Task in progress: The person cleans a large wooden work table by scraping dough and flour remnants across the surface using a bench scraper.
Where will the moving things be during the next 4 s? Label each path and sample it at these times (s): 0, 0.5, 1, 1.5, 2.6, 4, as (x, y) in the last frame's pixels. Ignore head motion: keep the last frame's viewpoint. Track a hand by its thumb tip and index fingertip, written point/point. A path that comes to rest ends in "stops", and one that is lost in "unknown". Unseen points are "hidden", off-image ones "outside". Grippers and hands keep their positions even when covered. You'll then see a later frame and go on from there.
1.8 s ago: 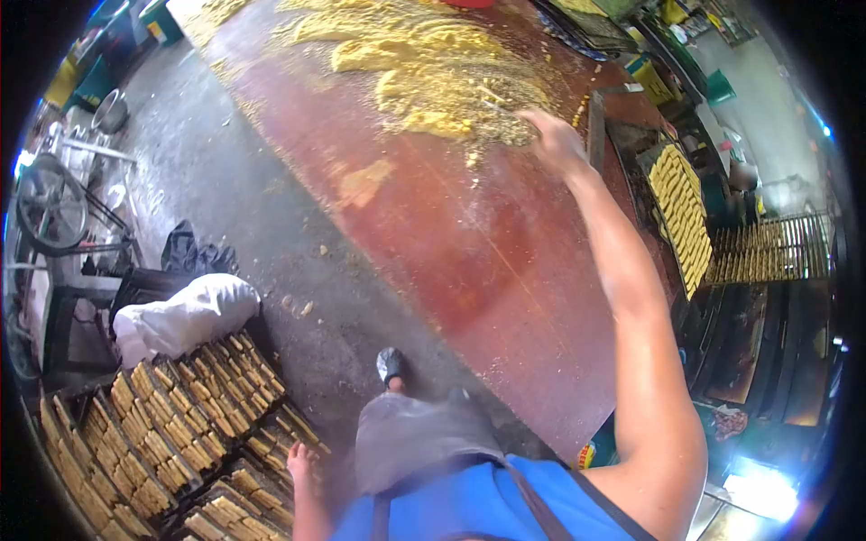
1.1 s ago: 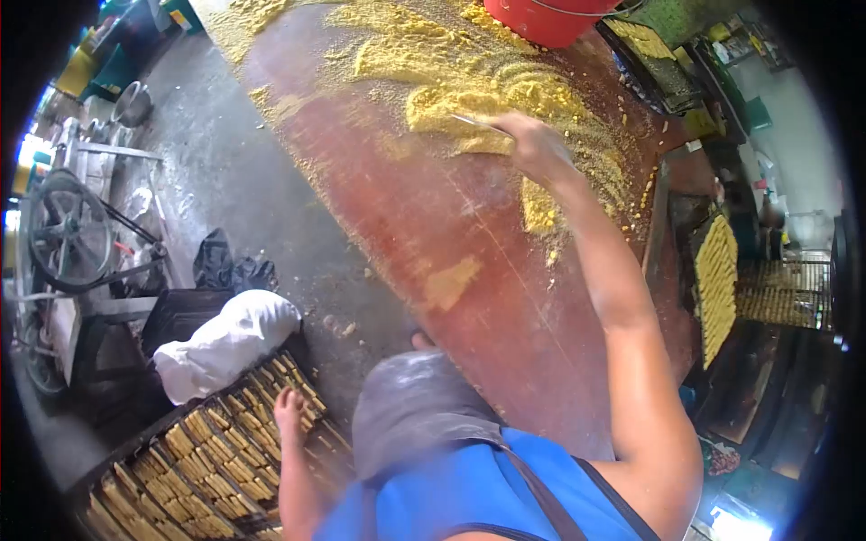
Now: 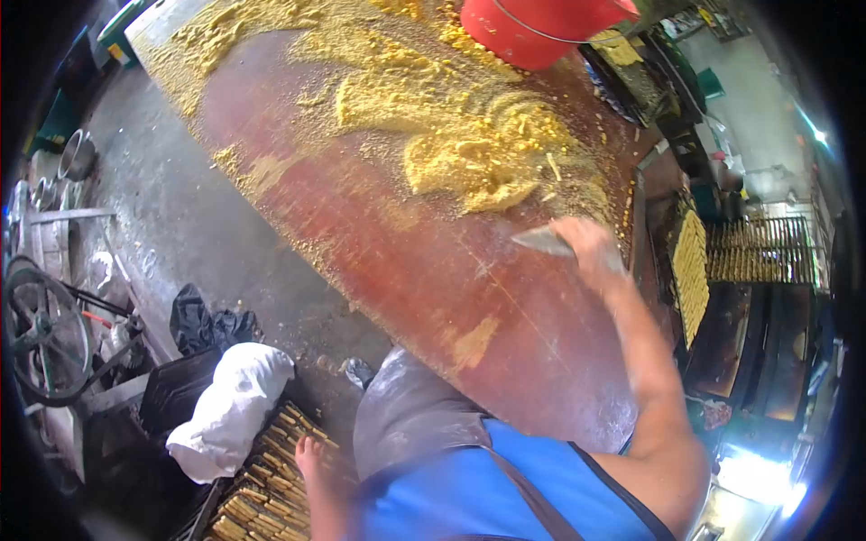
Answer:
metal bench scraper: (552, 239) (491, 160) (522, 263) (418, 194) (266, 186) (256, 15)
pile of yellow dough crumbs: (453, 122) (430, 108) (401, 81) (364, 62) (274, 22) outside
left hand: (304, 437)/(301, 432) (298, 429)/(296, 423) (305, 427)/(304, 423) (281, 415)/(280, 412) (229, 403)/(229, 400) (197, 370)/(201, 371)
right hand: (573, 237)/(555, 226) (486, 161)/(463, 159) (534, 272)/(530, 253) (433, 204)/(409, 198) (267, 203)/(255, 193) (259, 10)/(252, 19)

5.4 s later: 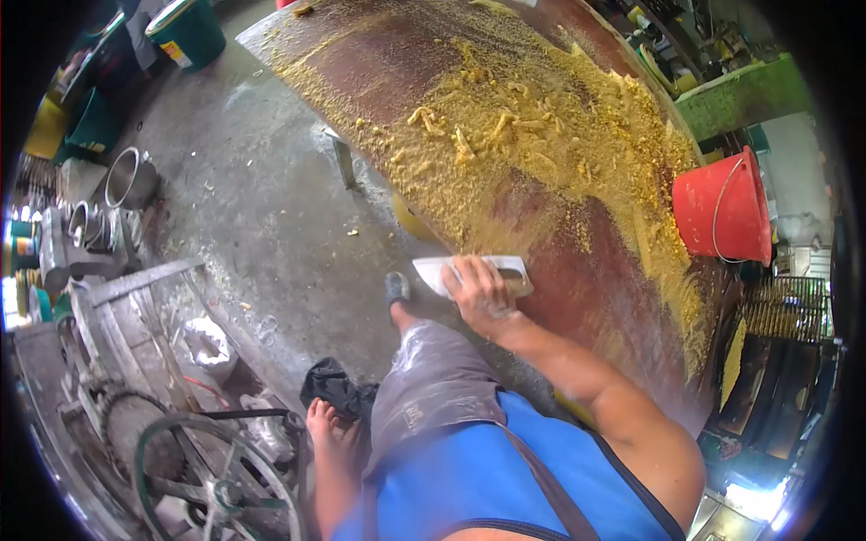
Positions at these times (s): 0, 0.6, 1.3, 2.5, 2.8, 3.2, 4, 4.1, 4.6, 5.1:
metal bench scraper: (471, 275) (488, 235) (407, 182) (297, 53) (393, 15) (414, 33) (286, 7) (272, 10) outside outside
small round golden bun: (303, 11) (303, 11) (303, 11) (303, 11) (297, 12) (221, 28) (205, 31) (225, 20) (233, 17) (232, 19)
pile of yellow dough crumbs: (548, 135) (548, 135) (548, 135) (548, 135) (571, 106) (553, 108) (545, 62) (545, 62) (545, 62) (545, 38)
left hand: (317, 402)/(317, 398) (281, 329)/(280, 328) (201, 241)/(203, 242) (271, 2)/outside (293, 5)/outside (224, 21)/(226, 16) (202, 23)/(205, 21) (217, 13)/(221, 10) (235, 7)/(237, 5) (234, 8)/(236, 8)
right hand: (457, 289)/(451, 269) (473, 245)/(464, 223) (381, 189)/(384, 168) (282, 54)/(282, 45) (386, 8)/(393, 19) (411, 37)/(420, 31) (283, 3)/(288, 11) (270, 8)/(280, 4) outside outside

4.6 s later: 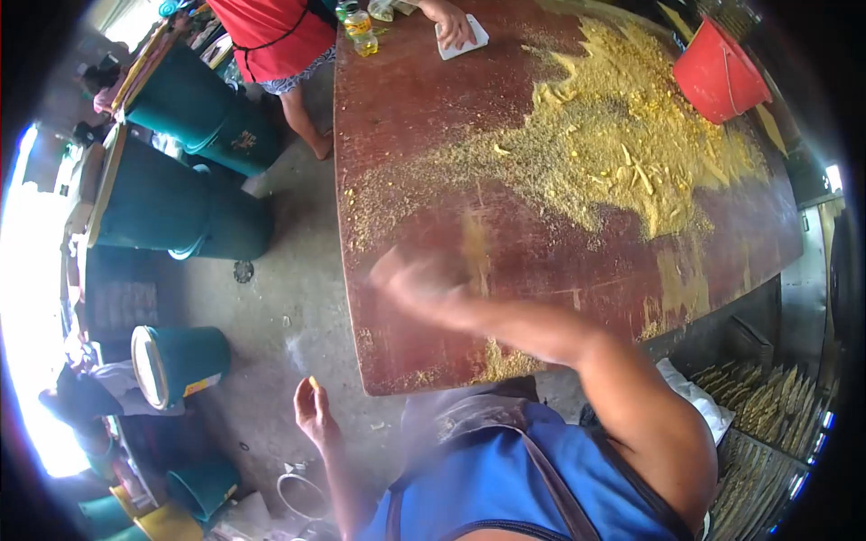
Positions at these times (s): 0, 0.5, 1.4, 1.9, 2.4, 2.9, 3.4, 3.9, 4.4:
metal bench scraper: (403, 268) (538, 119) (528, 169) (501, 393) (545, 224) (528, 203) (547, 338) (608, 334) (602, 108)
small round golden bun: (313, 384) (313, 384) (348, 344) (382, 267) stops
pile of yellow dough crumbs: (622, 135) (626, 127) (617, 150) (615, 206) (606, 156) (603, 152) (652, 171) (652, 171) (664, 127)
left hand: (319, 388)/(307, 379) (318, 389)/(309, 381) (357, 355)/(343, 341) (339, 389)/(334, 376) (338, 407)/(331, 397) (408, 457)/(404, 456) (381, 438)/(378, 432) (410, 420)/(406, 414) (473, 442)/(466, 439)
right hand: (398, 271)/(397, 259) (515, 118)/(521, 117) (542, 175)/(519, 161) (501, 409)/(483, 398) (558, 236)/(530, 217) (535, 205)/(524, 202) (549, 356)/(535, 342) (610, 345)/(593, 328) (609, 126)/(590, 109)

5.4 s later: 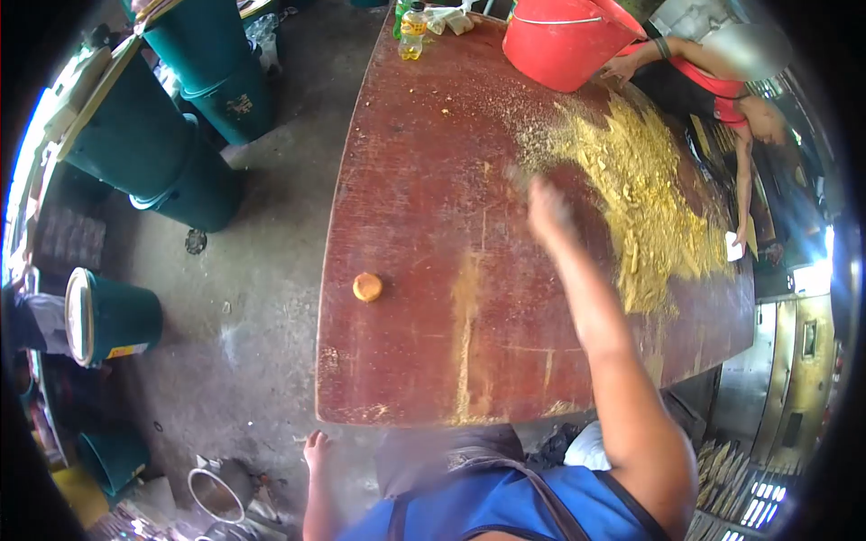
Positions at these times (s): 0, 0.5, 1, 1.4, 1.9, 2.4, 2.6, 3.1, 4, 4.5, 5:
metal bench scraper: (530, 184) (436, 126) (620, 185) (652, 333) (635, 396) (636, 322) (631, 307) (644, 201) (643, 293) (672, 212) (675, 350)
pile of yellow dough crumbs: (636, 189) (636, 189) (656, 219) (674, 245) (674, 245) (674, 245) (673, 235) (664, 222) (664, 221) (669, 224) (677, 225)
left hand: (324, 436)/(322, 431) (333, 448)/(331, 445) (393, 445)/(385, 442) (459, 480)/(450, 478) (453, 451)/(443, 447) (505, 474)/(493, 473) (502, 471)/(492, 470) (513, 454)/(501, 450) (503, 455)/(493, 453) (517, 440)/(502, 438) (502, 442)/(484, 440)
right hand: (535, 193)/(532, 189) (436, 129)/(443, 127) (624, 200)/(613, 179) (659, 331)/(651, 327) (631, 407)/(622, 401) (636, 320)/(630, 313) (632, 312)/(627, 302) (644, 215)/(638, 208) (651, 292)/(641, 285) (680, 227)/(670, 216) (674, 352)/(669, 344)

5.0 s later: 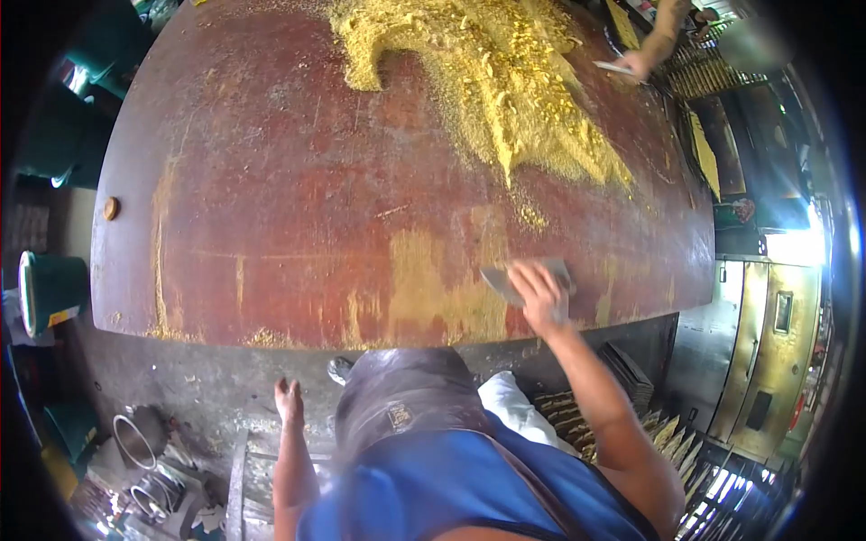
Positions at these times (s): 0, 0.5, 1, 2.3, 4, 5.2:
metal bench scraper: (525, 280) (508, 54) (577, 322) (510, 345) (207, 115) (325, 64)
pile of yellow dough crumbs: (501, 74) (483, 53) (474, 36) stops
left hand: (292, 382)/(280, 377) (312, 374)/(304, 369) (321, 415)/(317, 412) (361, 437)/(355, 432) (232, 427)/(236, 426) (201, 390)/(202, 381)
right hand: (525, 283)/(510, 268) (519, 73)/(501, 60) (580, 321)/(568, 308) (515, 356)/(498, 353) (205, 116)/(214, 113) (325, 74)/(318, 56)

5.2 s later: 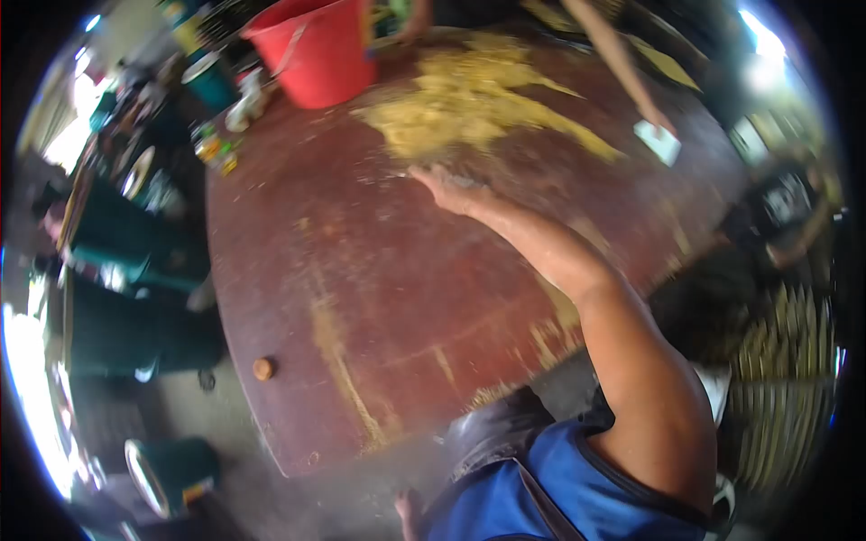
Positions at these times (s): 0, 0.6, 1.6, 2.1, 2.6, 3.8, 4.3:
metal bench scraper: (430, 176) (592, 313) (501, 132) (586, 303) (558, 325) (668, 240) (567, 112)
pile of yellow dough crumbs: (460, 101) (460, 101) (432, 119) (448, 96) stops
left hand: (409, 487)/(404, 481) (386, 433)/(386, 429) (430, 438)/(424, 436) (415, 460)/(413, 457) (562, 363)/(566, 350) (473, 390)/(473, 376) (547, 401)/(536, 400)
right hand: (437, 183)/(418, 172) (594, 324)/(575, 312) (506, 146)/(495, 141) (594, 306)/(578, 295) (545, 333)/(533, 317) (668, 247)/(659, 233) (574, 123)/(570, 123)

